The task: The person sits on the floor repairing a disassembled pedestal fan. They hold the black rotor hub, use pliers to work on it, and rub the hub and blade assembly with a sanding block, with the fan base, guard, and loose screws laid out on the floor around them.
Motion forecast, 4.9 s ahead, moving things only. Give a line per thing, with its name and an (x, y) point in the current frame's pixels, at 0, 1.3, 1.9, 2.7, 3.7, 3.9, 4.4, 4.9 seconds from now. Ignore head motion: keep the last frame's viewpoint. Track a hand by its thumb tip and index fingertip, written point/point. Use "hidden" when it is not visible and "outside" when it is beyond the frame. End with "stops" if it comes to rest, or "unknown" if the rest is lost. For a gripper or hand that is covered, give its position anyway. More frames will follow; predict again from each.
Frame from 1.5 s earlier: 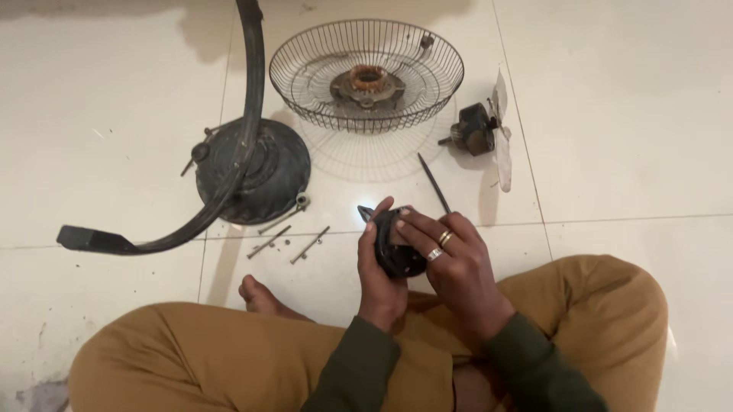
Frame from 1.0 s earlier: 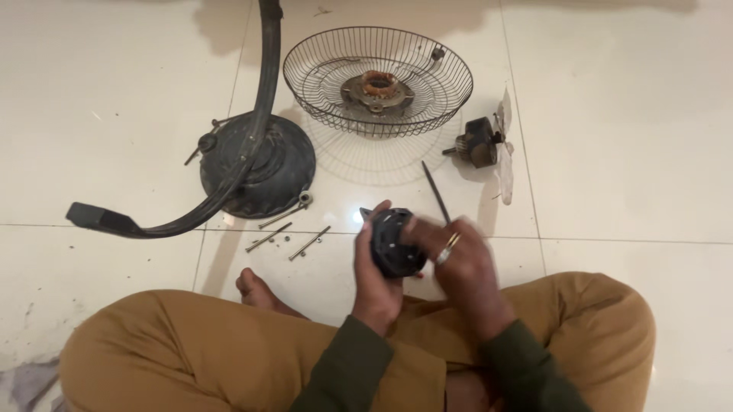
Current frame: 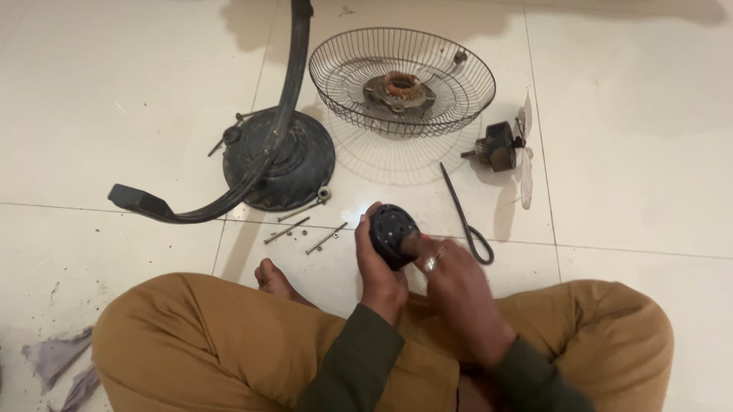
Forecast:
black round rotor hub: (394, 235) (392, 243) (384, 249) (394, 275) (396, 273) (392, 275) (423, 281) (455, 303)
brown sanding block: (411, 244) (409, 241) (394, 268) (409, 277) (416, 273) (405, 292) (469, 264) (475, 257)
left hand: (362, 220)/(381, 206) (357, 224)/(377, 213) (357, 231)/(379, 226) (369, 250)/(393, 243) (370, 249)/(393, 251) (366, 242)/(395, 244) (388, 255)/(408, 256) (472, 327)/(453, 274)
right hand: (425, 265)/(415, 234) (418, 257)/(409, 241) (415, 270)/(407, 256) (421, 286)/(405, 272) (423, 299)/(405, 281) (416, 297)/(398, 280) (458, 267)/(461, 257) (470, 249)/(469, 245)

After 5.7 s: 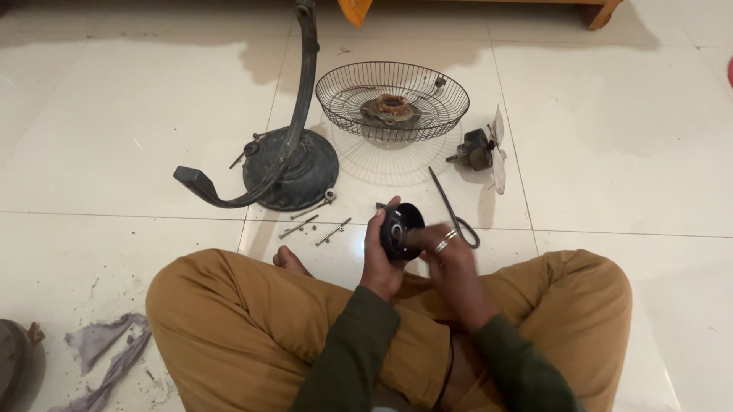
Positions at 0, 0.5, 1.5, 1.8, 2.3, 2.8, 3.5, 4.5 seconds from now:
black round rotor hub: (402, 231) (407, 233) (426, 242) (420, 242) (419, 243) (425, 243) (429, 247) (433, 261)
brown sanding block: (415, 239) (425, 241) (445, 243) (426, 261) (425, 259) (434, 252) (448, 251) hidden
left hand: (379, 211)/(402, 200) (388, 208)/(409, 201) (425, 222)/(434, 217) (411, 217)/(420, 213) (406, 216)/(423, 216) (415, 218)/(426, 215) (424, 226)/(426, 216) (427, 229)/(437, 248)
right hand: (427, 246)/(414, 232) (425, 263)/(413, 248) (432, 256)/(430, 247) (428, 268)/(424, 261) (423, 267)/(422, 260) (432, 267)/(433, 263) (434, 263)/(440, 259) (445, 250)/(449, 243)

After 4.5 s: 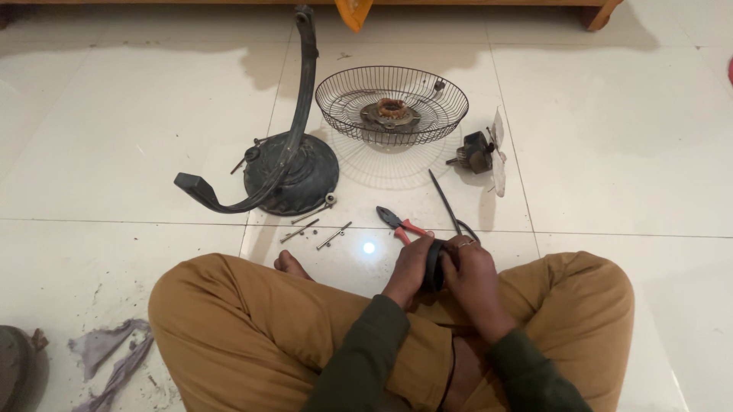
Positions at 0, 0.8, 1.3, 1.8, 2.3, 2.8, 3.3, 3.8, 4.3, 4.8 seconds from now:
black round rotor hub: (434, 265) (433, 261) (420, 247) (434, 252) (439, 256) (435, 252) (433, 252) (436, 247) (445, 257) (443, 255)
left hand: (428, 233)/(438, 252) (426, 230)/(437, 238) (416, 227)/(417, 222) (432, 235)/(431, 228) (433, 230)/(440, 234) (423, 226)/(433, 226) (426, 224)/(436, 225) (438, 235)/(438, 221) (453, 253)/(450, 226) (453, 259)/(447, 222)
right hand: (446, 254)/(450, 247) (443, 249)/(448, 246) (429, 266)/(430, 262) (445, 254)/(446, 244) (450, 245)/(454, 243) (450, 244)/(451, 233) (449, 247)/(449, 248) (454, 250)/(458, 247) (450, 257)/(452, 245) (443, 263)/(434, 256)

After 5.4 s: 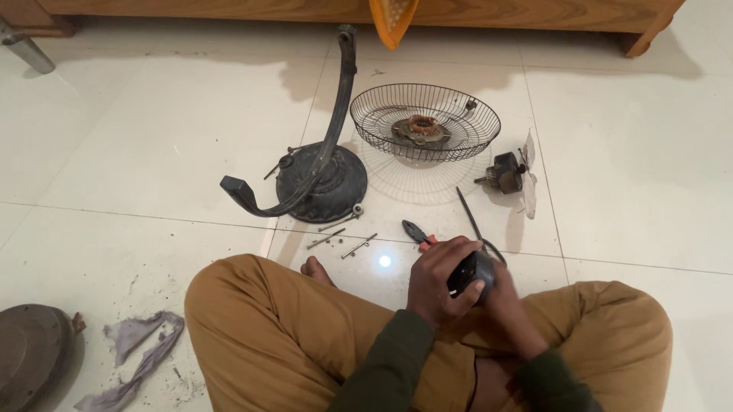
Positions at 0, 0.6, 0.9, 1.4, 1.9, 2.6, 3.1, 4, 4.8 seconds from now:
black round rotor hub: (472, 277) (478, 285) (476, 286) (480, 284) (479, 284) (448, 258) stops
left hand: (481, 284)/(476, 244) (485, 295)/(483, 251) (485, 298)/(482, 254) (489, 300)/(488, 255) (485, 294)/(487, 254) (419, 236)/(453, 226) (414, 234)/(451, 224) (430, 235)/(457, 233) (434, 237)/(453, 233)
right hand: (467, 272)/(462, 257) (474, 295)/(460, 271) (471, 293)/(459, 275) (477, 277)/(460, 271) (477, 291)/(465, 279) (482, 259)/(477, 255) (479, 264)/(480, 254) (477, 277)/(464, 266) (462, 273)/(468, 256)

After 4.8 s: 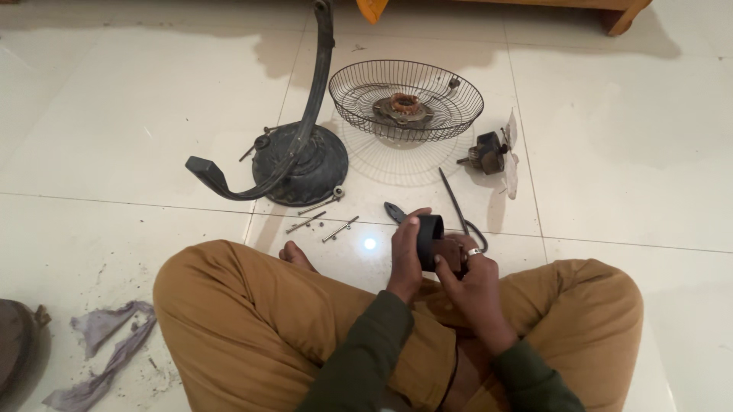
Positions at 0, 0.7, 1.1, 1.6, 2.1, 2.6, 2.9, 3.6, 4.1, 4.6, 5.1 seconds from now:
black round rotor hub: (429, 241) (433, 243) (437, 247) (426, 240) (435, 246) (444, 252) (440, 250) (405, 213) (405, 181) (426, 186) (422, 189)
brown sanding block: (449, 253) (454, 258) (456, 248) (446, 259) (449, 262) (464, 241) (455, 250) (474, 230) (454, 165) (440, 162) (436, 173)
left hand: (415, 219)/(435, 215) (420, 223)/(436, 212) (418, 220)/(440, 221) (417, 222)/(428, 210) (422, 222)/(440, 219) (433, 229)/(441, 224) (427, 224)/(441, 224) (376, 193)/(410, 198) (383, 162)/(405, 161) (410, 164)/(427, 164) (409, 166)/(425, 167)
right hand: (443, 255)/(450, 238) (448, 256)/(450, 257) (452, 250)/(455, 246) (448, 257)/(453, 262) (446, 253)/(454, 264) (466, 236)/(465, 244) (459, 246)/(455, 252) (474, 235)/(481, 214) (450, 167)/(452, 155) (444, 175)/(434, 159) (442, 181)/(433, 168)

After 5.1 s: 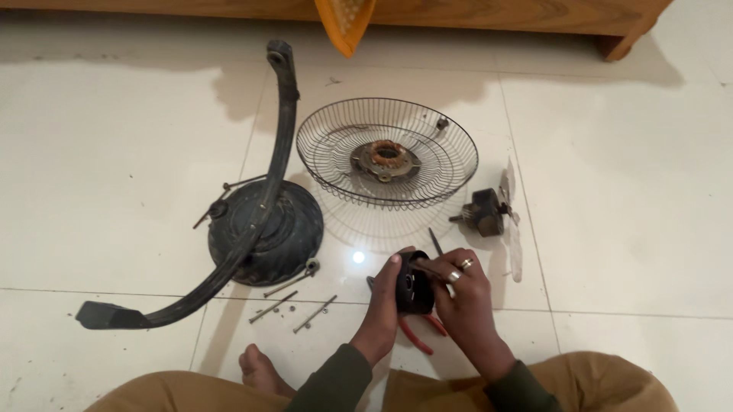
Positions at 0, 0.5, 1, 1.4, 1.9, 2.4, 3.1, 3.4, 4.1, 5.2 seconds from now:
black round rotor hub: (412, 283) (407, 283) (422, 293) (410, 291) (397, 279) (420, 297) (406, 282) (415, 287) (418, 291) (309, 253)
brown sanding block: (428, 268) (426, 269) (440, 274) (420, 300) (412, 299) (440, 284) (421, 292) (430, 288) (442, 273) (451, 262)
left hand: (395, 258)/(415, 250) (388, 262)/(403, 252) (409, 264)/(417, 249) (389, 262)/(400, 255) (377, 257)/(398, 258) (402, 264)/(416, 263) (394, 256)/(401, 250) (406, 260)/(414, 263) (403, 260)/(418, 266) (277, 249)/(311, 214)
right hand: (436, 277)/(424, 262) (426, 280)/(416, 268) (439, 284)/(428, 270) (428, 302)/(419, 290) (417, 307)/(414, 294) (429, 290)/(433, 285) (414, 301)/(423, 307) (425, 290)/(428, 291) (429, 278)/(434, 283) (463, 257)/(461, 275)

